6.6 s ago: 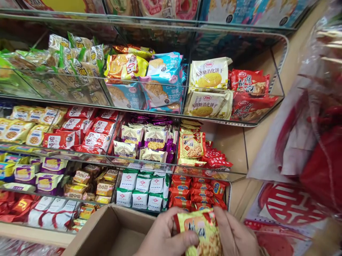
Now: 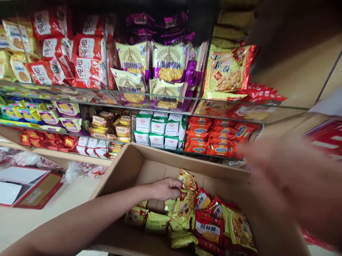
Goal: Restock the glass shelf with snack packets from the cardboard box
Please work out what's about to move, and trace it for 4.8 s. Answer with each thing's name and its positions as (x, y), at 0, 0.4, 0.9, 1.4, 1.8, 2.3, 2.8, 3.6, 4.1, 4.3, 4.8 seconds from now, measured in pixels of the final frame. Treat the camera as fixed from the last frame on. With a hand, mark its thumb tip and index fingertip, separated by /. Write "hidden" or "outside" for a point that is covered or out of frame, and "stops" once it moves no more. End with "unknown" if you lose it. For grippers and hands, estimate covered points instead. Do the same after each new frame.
yellow and red walnut cookie packet: (184, 205) (205, 182) (214, 166) (214, 168) (214, 170) (212, 170) (261, 147) (235, 64) (233, 66) (233, 67) (242, 59)
left hand: (184, 197)/(179, 198) (197, 174)/(195, 175) (212, 156)/(203, 158) (206, 144)/(201, 157) (203, 146)/(203, 157) (201, 146)/(200, 158) (191, 134)/(199, 125) (197, 115)/(207, 91) stops

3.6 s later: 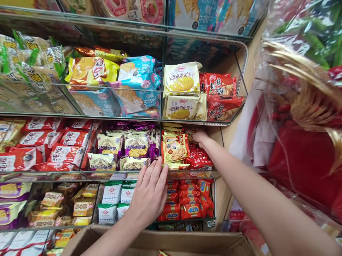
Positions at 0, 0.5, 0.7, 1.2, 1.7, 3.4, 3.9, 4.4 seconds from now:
left hand: (166, 184)/(169, 166) (166, 184)/(169, 166) (165, 185)/(169, 166) (166, 185)/(170, 167) (165, 187)/(169, 167) (183, 199)/(186, 186) (179, 241)/(179, 228) unknown
right hand: (188, 131)/(190, 131) (188, 134)/(190, 134) (188, 133)/(190, 133) (188, 141)/(192, 129) (166, 155)/(171, 135) (197, 181)/(195, 180) unknown

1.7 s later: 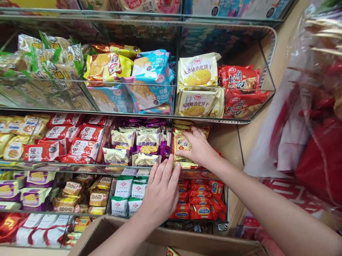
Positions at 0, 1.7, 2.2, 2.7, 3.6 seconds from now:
yellow and red walnut cookie packet: hidden hidden hidden outside (187, 244)
left hand: (176, 185)/(181, 165) (196, 199)/(198, 185) (190, 240)/(190, 227) unknown
right hand: (176, 152)/(182, 132) (212, 181)/(209, 179) unknown

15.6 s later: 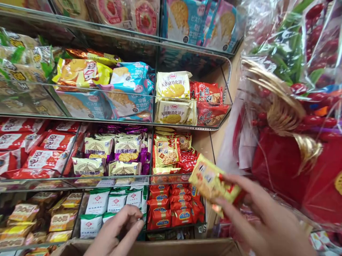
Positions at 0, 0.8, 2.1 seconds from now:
yellow and red walnut cookie packet: (214, 184) (191, 142) (186, 143)
left hand: (140, 223)/(139, 228) (126, 238)/(126, 245) unknown
right hand: (217, 189)/(219, 168) (185, 141)/(190, 139) unknown

